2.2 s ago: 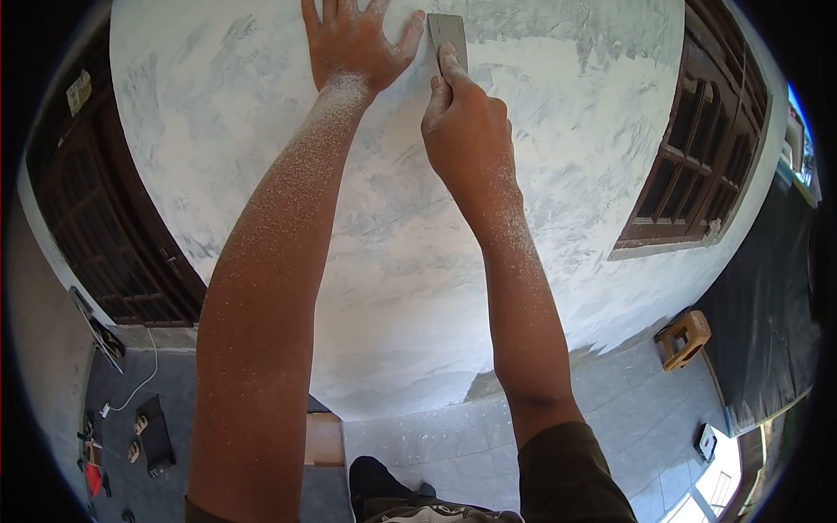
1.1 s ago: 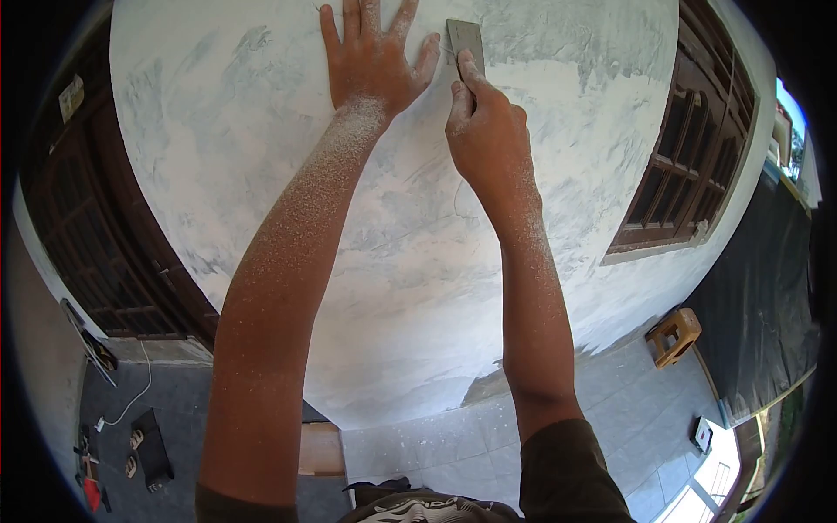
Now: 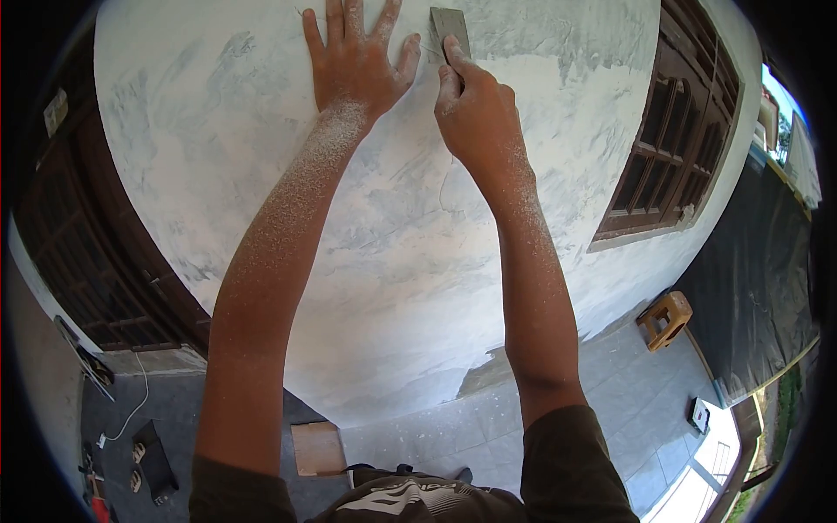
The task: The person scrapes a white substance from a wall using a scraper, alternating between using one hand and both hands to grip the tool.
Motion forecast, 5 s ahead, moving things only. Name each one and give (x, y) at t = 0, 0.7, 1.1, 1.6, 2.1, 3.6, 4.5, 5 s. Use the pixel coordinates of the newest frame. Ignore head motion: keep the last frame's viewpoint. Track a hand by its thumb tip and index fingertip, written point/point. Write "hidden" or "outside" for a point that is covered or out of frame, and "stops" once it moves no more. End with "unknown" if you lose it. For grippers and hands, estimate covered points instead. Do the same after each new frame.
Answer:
metal scraper with dark handle: (454, 46) (453, 44) (454, 40) (449, 75) (452, 47) (454, 37) (462, 54) (464, 35)
left hand: (411, 38)/outside (410, 19)/outside unknown
right hand: (450, 77)/(454, 53) (452, 72)/(456, 52) (455, 70)/(458, 46) (447, 113)/(450, 90) (450, 80)/(452, 59) (454, 68)/(455, 52) (461, 78)/(459, 55) (466, 61)/(463, 40)

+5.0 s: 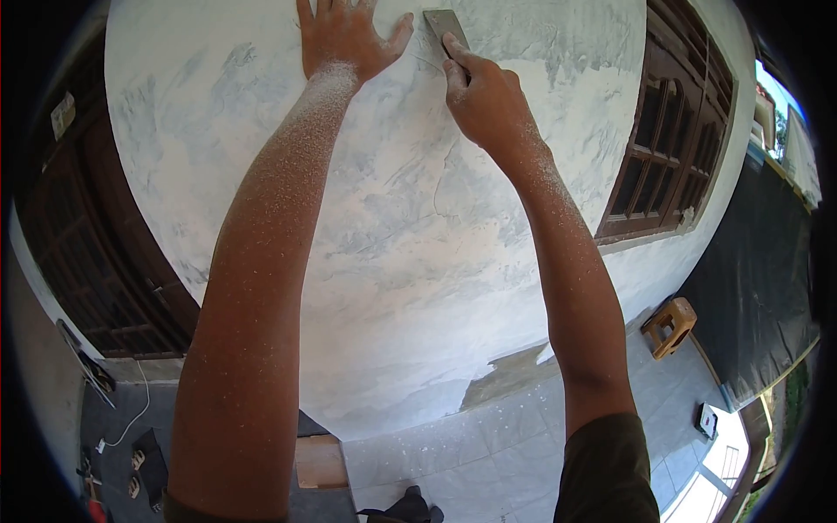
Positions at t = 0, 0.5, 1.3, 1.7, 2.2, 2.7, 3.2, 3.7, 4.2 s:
metal scraper with dark handle: (450, 42) (446, 62) (440, 35) (446, 32) (442, 56) (442, 44) (444, 42) (441, 51) (440, 30)
right hand: (453, 67)/(450, 47) (446, 84)/(445, 65) (436, 62)/(438, 49) (443, 56)/(444, 37) (440, 84)/(442, 61) (441, 70)/(442, 51) (441, 71)/(443, 50) (438, 77)/(440, 56) (439, 61)/(440, 42)

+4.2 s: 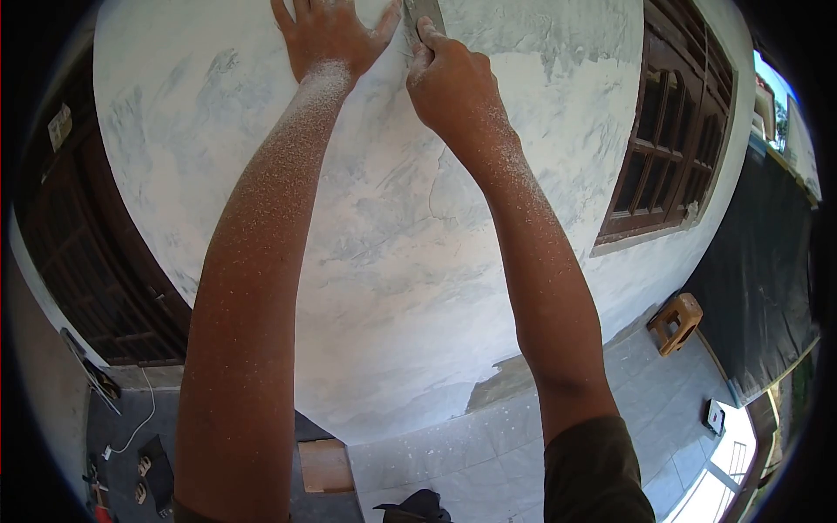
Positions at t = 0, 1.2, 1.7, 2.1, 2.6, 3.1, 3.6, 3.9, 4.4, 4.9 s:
metal scraper with dark handle: (426, 25) (429, 34) (432, 26) (435, 40) (432, 35) (431, 24) (430, 36) (431, 39) (426, 13) (432, 35)
right hand: (427, 57)/(428, 37) (428, 65)/(429, 44) (434, 57)/(434, 38) (431, 66)/(433, 47) (428, 67)/(430, 46) (431, 53)/(432, 33) (431, 64)/(431, 44) (431, 70)/(432, 53) (428, 39)/(432, 26) (433, 59)/(437, 43)

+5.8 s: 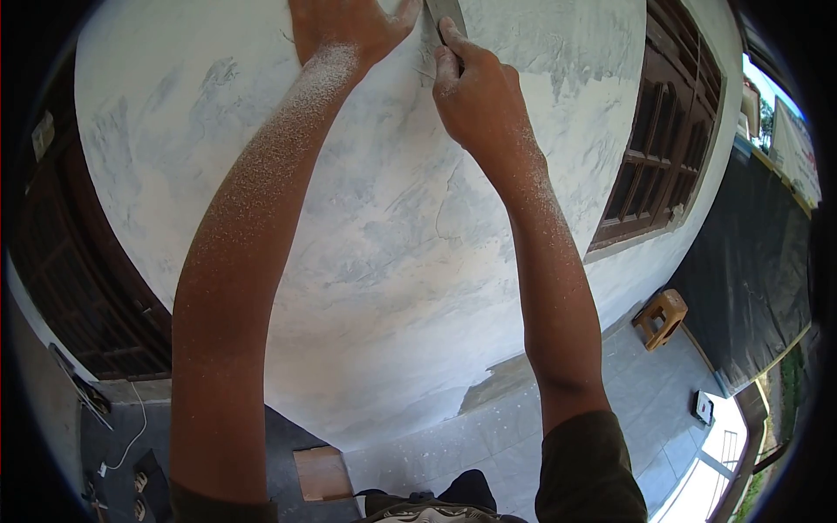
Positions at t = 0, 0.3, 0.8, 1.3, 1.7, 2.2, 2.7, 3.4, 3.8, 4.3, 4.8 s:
metal scraper with dark handle: (449, 26) (445, 25) (447, 39) (447, 24) (450, 21) (451, 44) (443, 17) (443, 13) (445, 13) (444, 33) (445, 11)

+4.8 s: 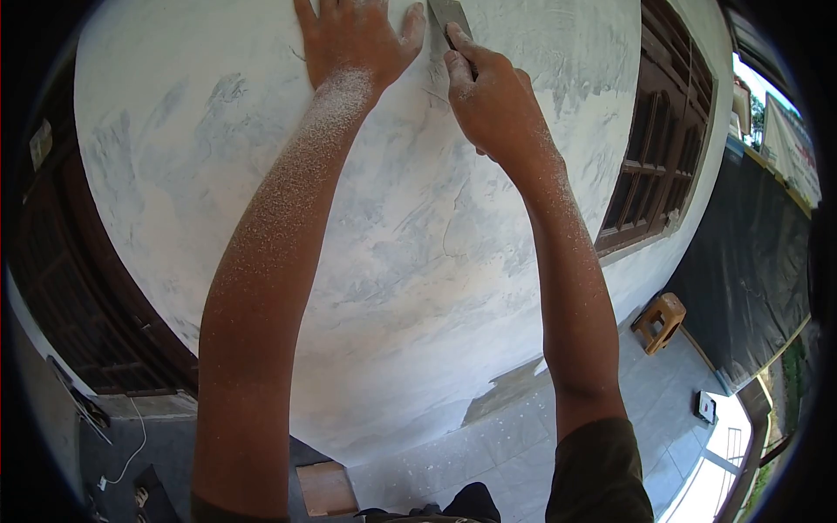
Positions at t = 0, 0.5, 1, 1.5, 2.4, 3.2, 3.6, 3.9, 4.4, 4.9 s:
metal scraper with dark handle: (454, 31) (454, 52) (451, 31) (454, 51) (454, 23) (460, 44) (459, 40) (458, 43) (453, 12) (453, 28)
right hand: (452, 65)/(456, 49) (454, 74)/(457, 47) (454, 58)/(454, 40) (455, 79)/(456, 58) (457, 47)/(453, 31) (463, 64)/(458, 46) (460, 62)/(456, 43) (457, 67)/(457, 49) (454, 43)/(453, 28) (453, 54)/(452, 31)

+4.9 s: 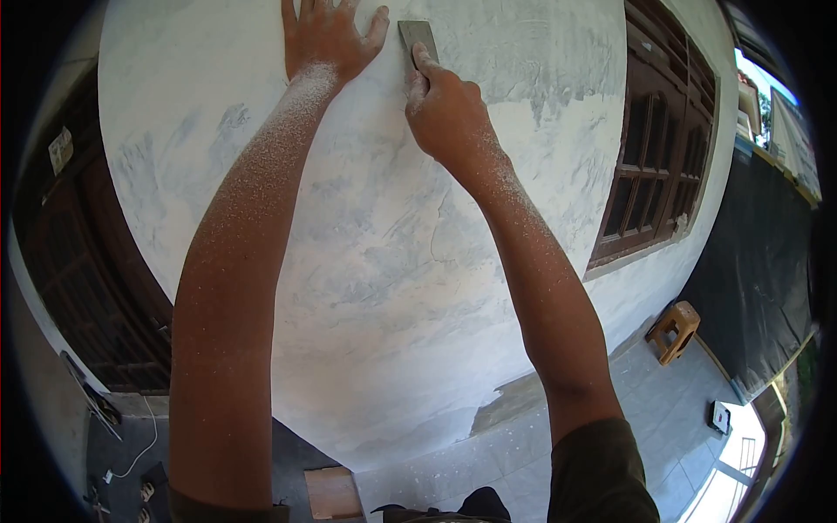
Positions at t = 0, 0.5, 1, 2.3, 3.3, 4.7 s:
left hand: (378, 11)/outside (410, 109)/(374, 63) (468, 108)/(422, 85) (423, 82)/(391, 57) (432, 87)/(403, 63) (434, 92)/(403, 70)
right hand: (420, 76)/(422, 54) (416, 72)/(413, 51) (406, 68)/(398, 36) (483, 52)/(481, 16) (482, 53)/(482, 15) (476, 59)/(479, 16)

